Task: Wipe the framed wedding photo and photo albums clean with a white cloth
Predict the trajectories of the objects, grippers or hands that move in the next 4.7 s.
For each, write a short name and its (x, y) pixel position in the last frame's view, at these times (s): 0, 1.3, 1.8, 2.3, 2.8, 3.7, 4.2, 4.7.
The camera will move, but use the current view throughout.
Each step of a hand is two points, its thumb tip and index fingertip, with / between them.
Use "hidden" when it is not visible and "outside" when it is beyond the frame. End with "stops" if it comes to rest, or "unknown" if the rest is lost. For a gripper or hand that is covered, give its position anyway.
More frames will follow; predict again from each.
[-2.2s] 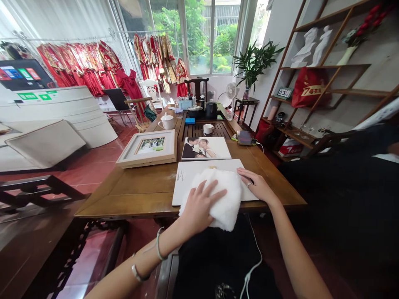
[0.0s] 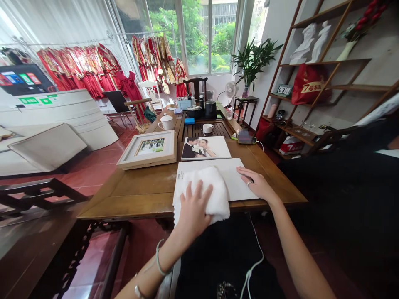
white cloth: (203, 196) (218, 194) (222, 170) (231, 198) (224, 168) (209, 205) (189, 178) (190, 168)
left hand: (204, 212)/(210, 186) (230, 213)/(228, 185) (231, 177)/(224, 164) (245, 217)/(241, 189) (226, 176)/(231, 164) (208, 227)/(224, 210) (191, 189)/(198, 173) (192, 174)/(199, 161)

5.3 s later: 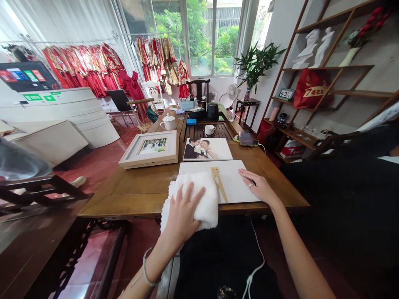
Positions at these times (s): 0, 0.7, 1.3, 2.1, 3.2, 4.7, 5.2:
white cloth: (191, 200) (196, 172) (201, 194) (213, 171) (221, 171) (228, 166) (235, 200)
left hand: (192, 217)/(203, 190) (200, 180)/(206, 165) (204, 208)/(212, 183) (217, 181)/(216, 165) (229, 177)/(228, 163) (227, 172)/(238, 163) (249, 214)/(245, 188)

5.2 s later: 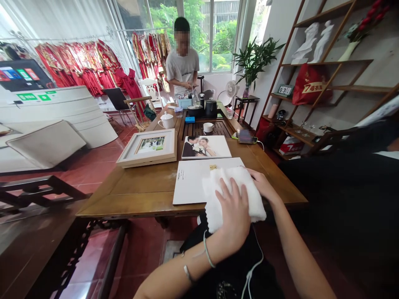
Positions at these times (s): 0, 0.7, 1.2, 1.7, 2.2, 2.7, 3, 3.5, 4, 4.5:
white cloth: (233, 197) (214, 189) (190, 166) (191, 195) (191, 170) (188, 184) (191, 195) (206, 168) (211, 191) (216, 177)
left hand: (247, 211)/(243, 185) (216, 198)/(226, 180) (189, 172)/(196, 159) (191, 206)/(201, 184) (193, 177)/(200, 163) (189, 196)/(198, 175) (192, 208)/(201, 186) (208, 174)/(213, 160) (217, 207)/(220, 181) (219, 185)/(222, 168)

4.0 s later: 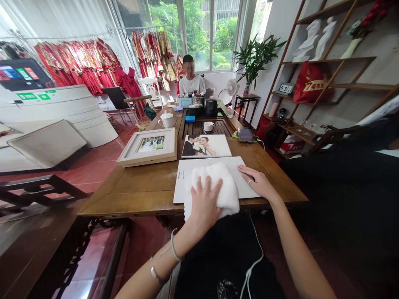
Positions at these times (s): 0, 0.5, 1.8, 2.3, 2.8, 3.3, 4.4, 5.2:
white cloth: (211, 190) (216, 176) (229, 187) (227, 188) (222, 179) (227, 163) (209, 198) (191, 167)
left hand: (218, 206)/(221, 180) (219, 184)/(222, 167) (245, 198)/(236, 174) (235, 206)/(237, 181) (224, 186)/(230, 171) (227, 166)/(238, 158) (204, 212)/(221, 192) (192, 174)/(198, 161)

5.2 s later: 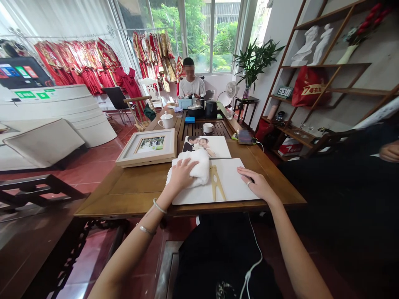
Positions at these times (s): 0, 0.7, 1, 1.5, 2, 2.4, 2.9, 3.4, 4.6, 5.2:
white cloth: (191, 169) (189, 178) (191, 165) (194, 195) (206, 173) (207, 171) (210, 193) (221, 172) (227, 169) (230, 199)
left hand: (191, 175)/(198, 162) (187, 188)/(197, 171) (189, 171)/(198, 160) (190, 210)/(205, 187) (206, 181)/(211, 165) (209, 178)/(211, 163) (213, 207)/(219, 182) (228, 178)/(227, 163) (226, 172)/(235, 163) (238, 226)/(247, 192)
right hand: (242, 177)/(235, 171) (242, 177)/(236, 171) (242, 177)/(235, 171) (242, 177)/(235, 171) (242, 177)/(235, 171) (242, 177)/(235, 171) (242, 177)/(235, 171) (242, 177)/(235, 172) (245, 177)/(237, 173) (253, 174)/(248, 171)

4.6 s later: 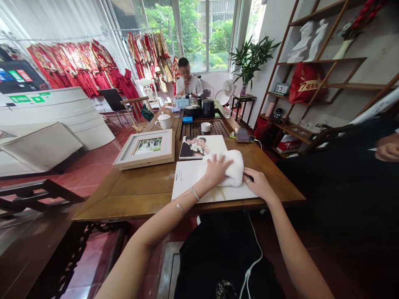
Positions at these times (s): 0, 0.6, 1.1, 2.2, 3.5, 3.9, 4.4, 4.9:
white cloth: (224, 168) (228, 198) (174, 178) (139, 189) stops
dark wedding photo plaque with white back and gold stand: (214, 180) (211, 181) (213, 181) (217, 191) (253, 178) (258, 178) (259, 184) (246, 175)
white wedding portrait plaque: (203, 147) (203, 147) (203, 147) (203, 147) (203, 147) (203, 147) (205, 143) (185, 117)
left hand: (224, 171)/(233, 162) (237, 225)/(245, 190) (167, 202)/(181, 178) (151, 212)/(150, 201) (221, 171)/(217, 170) (201, 150)/(187, 147) (197, 145)/(189, 142) (171, 120)/(163, 121)
right hand: (243, 176)/(235, 171) (251, 172)/(246, 169) (259, 175)/(253, 170) (201, 219)/(193, 214) (301, 196)/(300, 191) (306, 202)/(305, 198) (307, 206)/(306, 203) (286, 188)/(288, 185)

